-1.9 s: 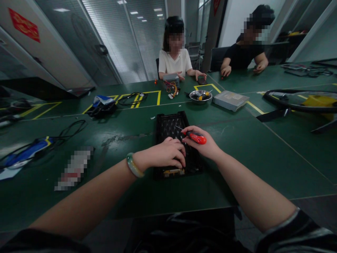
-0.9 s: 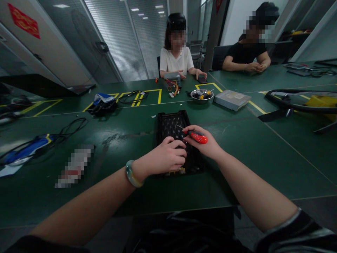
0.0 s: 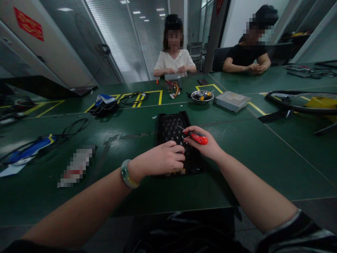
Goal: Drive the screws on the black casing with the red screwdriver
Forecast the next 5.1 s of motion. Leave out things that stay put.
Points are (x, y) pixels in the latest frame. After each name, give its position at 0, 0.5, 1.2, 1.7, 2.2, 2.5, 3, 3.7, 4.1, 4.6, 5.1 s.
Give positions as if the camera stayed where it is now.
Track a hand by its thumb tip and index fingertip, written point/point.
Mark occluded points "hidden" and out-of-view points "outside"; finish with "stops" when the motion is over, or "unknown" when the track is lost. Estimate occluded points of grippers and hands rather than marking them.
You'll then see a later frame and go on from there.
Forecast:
red and black screwdriver: (196, 138) (201, 129) (196, 139) (197, 139) (191, 140) (191, 141) (191, 136) (192, 137) stops
left hand: (179, 166)/(180, 168) (179, 160)/(179, 161) (180, 164)/(182, 165) stops
right hand: (187, 140)/(185, 133) (190, 132)/(189, 126) (189, 147)/(184, 137) (190, 147)/(184, 136) (186, 150)/(188, 140) (187, 151)/(186, 143) (185, 149)/(187, 136) (188, 147)/(187, 140) (189, 146)/(186, 135) (190, 144)/(189, 122) (190, 145)/(190, 121)

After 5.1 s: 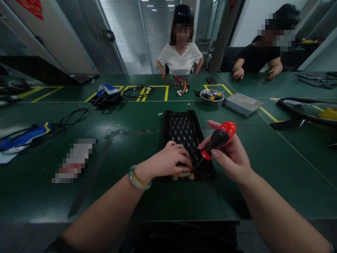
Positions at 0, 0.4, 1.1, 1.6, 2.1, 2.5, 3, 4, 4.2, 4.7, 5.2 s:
red and black screwdriver: (215, 143) (217, 144) (221, 140) (240, 133) (244, 131) (244, 129) (271, 124) (264, 122) (257, 120) (252, 119) (247, 123)
left hand: (191, 171)/(193, 171) (192, 171)/(192, 171) (191, 171)/(191, 170) (190, 171)/(192, 171) (190, 171)/(192, 170) (190, 171)/(192, 171) (192, 170)/(192, 171) (190, 160)/(193, 161) (192, 157)/(194, 155) (198, 158)/(198, 158) (184, 150)/(185, 150)
right hand: (210, 152)/(211, 123) (203, 157)/(204, 127) (204, 151)/(205, 150) (220, 136)/(221, 138) (223, 132)/(223, 135) (222, 128)/(224, 131) (256, 120)/(268, 113) (245, 125)/(258, 111) (239, 126)/(250, 110) (236, 124)/(243, 111) (235, 122)/(234, 112)

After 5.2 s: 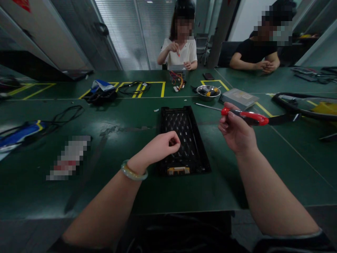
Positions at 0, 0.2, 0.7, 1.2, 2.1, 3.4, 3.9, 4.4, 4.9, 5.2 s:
red and black screwdriver: (240, 116) (236, 116) (234, 116) (234, 117) (234, 117) (234, 117) (235, 117) (222, 124) (218, 127) (218, 127)
left hand: (179, 145)/(180, 145) (177, 142)/(182, 141) (176, 142)/(179, 139) (175, 142)/(179, 140) (174, 134)/(175, 129) (164, 126)/(163, 120) (166, 127)/(165, 121) (179, 142)/(182, 139) (177, 140)/(181, 139) (185, 151)/(191, 150)
right hand: (228, 115)/(227, 105) (222, 118)/(228, 107) (221, 119)/(226, 108) (221, 119)/(227, 104) (221, 118)/(228, 105) (221, 119)/(227, 107) (226, 114)/(225, 107) (211, 124)/(211, 125) (206, 129)/(208, 131) (206, 128)/(208, 131)

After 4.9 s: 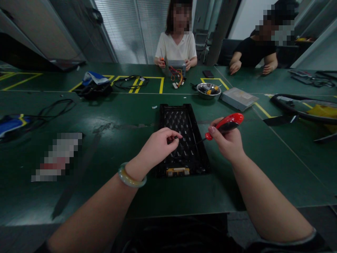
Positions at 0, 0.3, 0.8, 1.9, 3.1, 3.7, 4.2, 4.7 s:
red and black screwdriver: (222, 127) (222, 128) (222, 127) (222, 127) (224, 127) (246, 131) (225, 136) (218, 132)
left hand: (178, 140)/(182, 138) (186, 152)/(192, 150) (191, 166)/(197, 164) (192, 170)/(196, 167) (193, 172)/(194, 168) stops
right hand: (209, 129)/(211, 131) (209, 128)/(210, 131) (209, 128)/(210, 131) (209, 128)/(210, 131) (214, 126)/(213, 130) (237, 129)/(228, 134) (214, 141)/(212, 138) (210, 145)/(207, 119)

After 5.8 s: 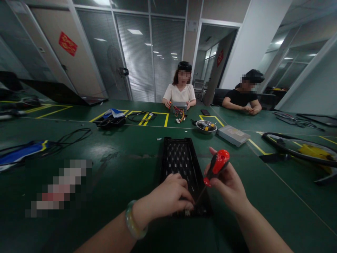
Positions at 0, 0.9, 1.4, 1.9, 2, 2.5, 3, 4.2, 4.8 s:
left hand: (193, 210)/(194, 207) (194, 210)/(193, 207) (194, 210)/(194, 207) (180, 182)/(180, 179) (176, 174)/(176, 173) (176, 175)/(176, 174) (176, 175)/(175, 174) (175, 174)/(175, 174) (174, 172)/(173, 174)
right hand: (208, 178)/(211, 151) (207, 179)/(210, 152) (211, 183)/(204, 173) (211, 181)/(206, 179) (210, 181)/(204, 176) (205, 182)/(210, 152) (206, 181)/(210, 151) (208, 182)/(205, 168) (203, 185)/(199, 168)

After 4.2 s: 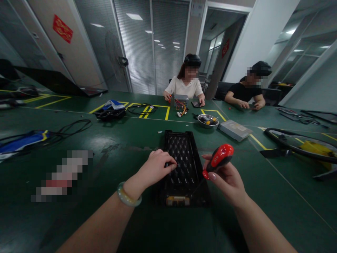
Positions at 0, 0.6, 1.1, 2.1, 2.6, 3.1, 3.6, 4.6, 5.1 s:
left hand: (176, 166)/(176, 166) (175, 165)/(174, 166) (180, 172)/(180, 171) (193, 204)/(191, 195) (190, 196)/(194, 194) (192, 198)/(196, 197) (195, 201)/(196, 198) (196, 202)/(193, 197) (194, 199)/(192, 197)

